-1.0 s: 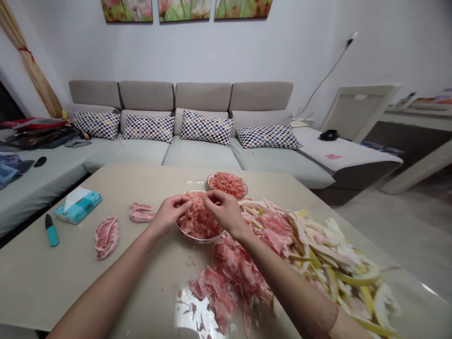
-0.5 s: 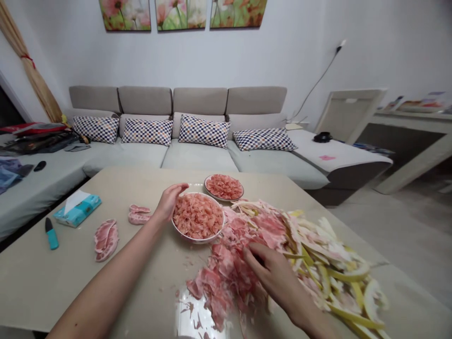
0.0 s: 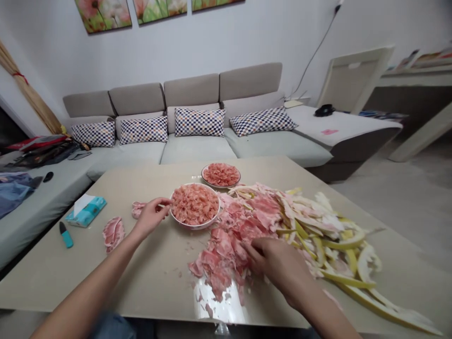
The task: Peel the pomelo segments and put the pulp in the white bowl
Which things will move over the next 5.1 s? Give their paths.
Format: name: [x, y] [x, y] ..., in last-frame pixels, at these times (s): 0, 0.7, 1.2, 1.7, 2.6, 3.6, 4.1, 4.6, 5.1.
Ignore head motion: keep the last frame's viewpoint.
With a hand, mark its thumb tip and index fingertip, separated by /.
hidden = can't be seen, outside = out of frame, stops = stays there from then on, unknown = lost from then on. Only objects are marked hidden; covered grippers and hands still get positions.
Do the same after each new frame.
pink pomelo segment: [138, 211] [138, 211] [138, 211] [138, 211] [138, 211] [138, 211] [138, 211] [143, 213] [193, 252]
left hand: [171, 205]/[174, 203] [179, 271]/[185, 276] [190, 192]/[194, 189] [180, 234]/[184, 235] [193, 211]/[201, 207] [190, 189]/[196, 188] [136, 210]/[135, 205] [152, 213]/[151, 207] [195, 262]/[187, 252]
right hand: [246, 242]/[257, 260] [234, 247]/[234, 254] [199, 274]/[201, 280] [196, 275]/[195, 278] [210, 248]/[208, 248] [212, 184]/[201, 189] [231, 252]/[225, 247] [211, 277]/[207, 284] [192, 264]/[193, 251]

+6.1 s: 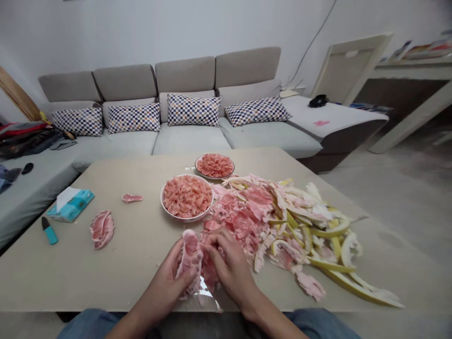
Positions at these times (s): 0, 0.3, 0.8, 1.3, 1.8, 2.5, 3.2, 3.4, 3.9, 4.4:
pink pomelo segment: [190, 263] [194, 264] [186, 261] [191, 262] [183, 259] [186, 256] [172, 256] [168, 264] [175, 252] [176, 258]
left hand: [197, 266]/[192, 235] [197, 269]/[196, 236] [190, 264]/[186, 233] [192, 266]/[190, 235] [184, 253]/[185, 231] [186, 256]/[177, 226] [170, 253]/[169, 224] [170, 248]/[167, 223] [176, 251]/[167, 223] [181, 253]/[170, 228]
right hand: [207, 244]/[206, 255] [213, 242]/[212, 254] [217, 232]/[216, 241] [222, 238]/[222, 250] [213, 244]/[223, 263] [198, 265]/[193, 273] [231, 234]/[236, 246] [229, 242]/[226, 246] [211, 249]/[206, 251] [195, 283]/[197, 311]

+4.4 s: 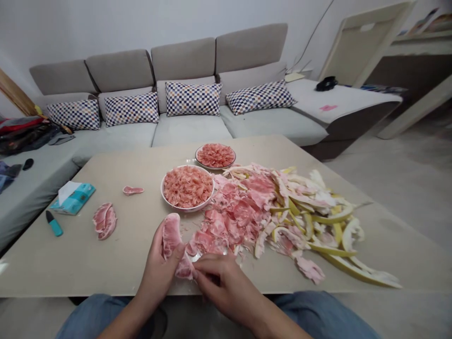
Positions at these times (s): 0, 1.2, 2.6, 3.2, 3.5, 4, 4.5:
pink pomelo segment: [176, 246] [188, 258] [185, 277] [185, 274] [194, 267] [186, 269] [186, 264]
left hand: [182, 242]/[170, 218] [190, 254]/[187, 225] [198, 268]/[209, 260] [202, 280]/[201, 247] [206, 277]/[205, 255] [191, 259]/[196, 253] [184, 246]/[193, 246]
right hand: [195, 269]/[198, 294] [218, 242]/[219, 256] [219, 256]/[216, 262] [202, 253]/[195, 250] [209, 249]/[202, 256] [228, 222]/[221, 225] [220, 231]/[214, 234]

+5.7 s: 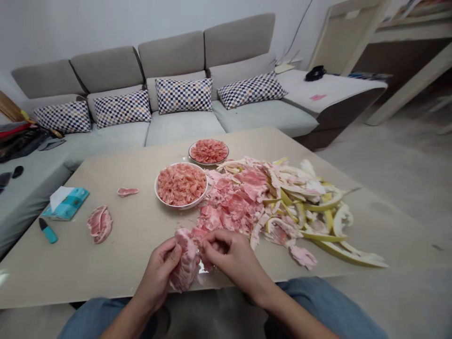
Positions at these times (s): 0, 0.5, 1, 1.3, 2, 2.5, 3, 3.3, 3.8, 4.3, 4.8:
pink pomelo segment: [186, 260] [186, 259] [191, 263] [182, 259] [181, 255] [182, 257] [185, 254] [188, 257] [174, 257] [174, 259] [176, 251]
left hand: [183, 247]/[192, 245] [187, 249]/[193, 241] [188, 251]/[196, 246] [180, 241]/[185, 234] [176, 237]/[179, 228] [186, 248]/[187, 234] [185, 248]/[188, 229] [190, 253]/[192, 233] [174, 241]/[183, 224] [175, 241]/[188, 243] [175, 237]/[182, 224]
right hand: [204, 246]/[199, 254] [196, 250]/[191, 248] [204, 256]/[202, 260] [206, 247]/[199, 248] [200, 248]/[190, 252] [194, 256]/[190, 260] [195, 258]/[190, 261] [197, 262]/[198, 268] [208, 242]/[205, 248] [213, 241]/[202, 238] [191, 257]/[184, 252]

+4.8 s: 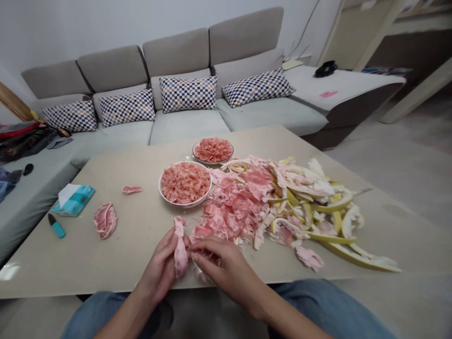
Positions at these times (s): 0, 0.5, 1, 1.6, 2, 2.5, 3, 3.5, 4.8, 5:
pink pomelo segment: [180, 248] [185, 246] [176, 246] [187, 244] [191, 247] [193, 254] [191, 257] [191, 258] [182, 261] [189, 259]
left hand: [178, 235]/[186, 222] [187, 242]/[181, 221] [174, 234]/[180, 218] [182, 240]/[173, 217] [181, 239]/[177, 216] [185, 242]/[182, 218] [194, 249]/[190, 231] [196, 254]/[195, 234] [181, 239]/[185, 227] [187, 244]/[189, 228]
right hand: [195, 254]/[187, 250] [195, 259]/[191, 264] [209, 245]/[207, 252] [209, 235]/[216, 253] [207, 236]/[202, 235] [199, 246]/[190, 239] [197, 246]/[193, 247] [198, 247]/[199, 257] [201, 243]/[194, 247] [196, 250]/[189, 249]

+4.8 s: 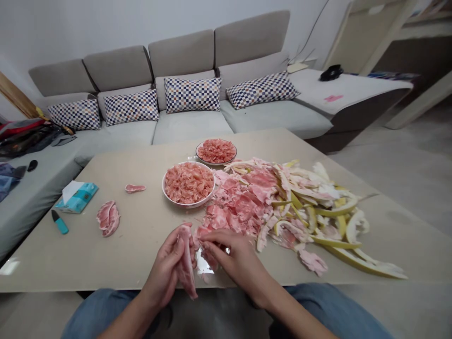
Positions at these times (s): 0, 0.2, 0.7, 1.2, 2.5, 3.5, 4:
pink pomelo segment: [186, 260] [193, 258] [196, 257] [194, 267] [185, 272] [190, 272] [159, 248]
left hand: [186, 238]/[189, 226] [191, 243]/[193, 227] [199, 249]/[198, 232] unknown
right hand: [205, 243]/[198, 246] [200, 249]/[193, 249] [204, 253]/[208, 262] [204, 252]/[209, 259] [213, 254]/[218, 255] [203, 243]/[214, 265] [235, 232]/[239, 254]

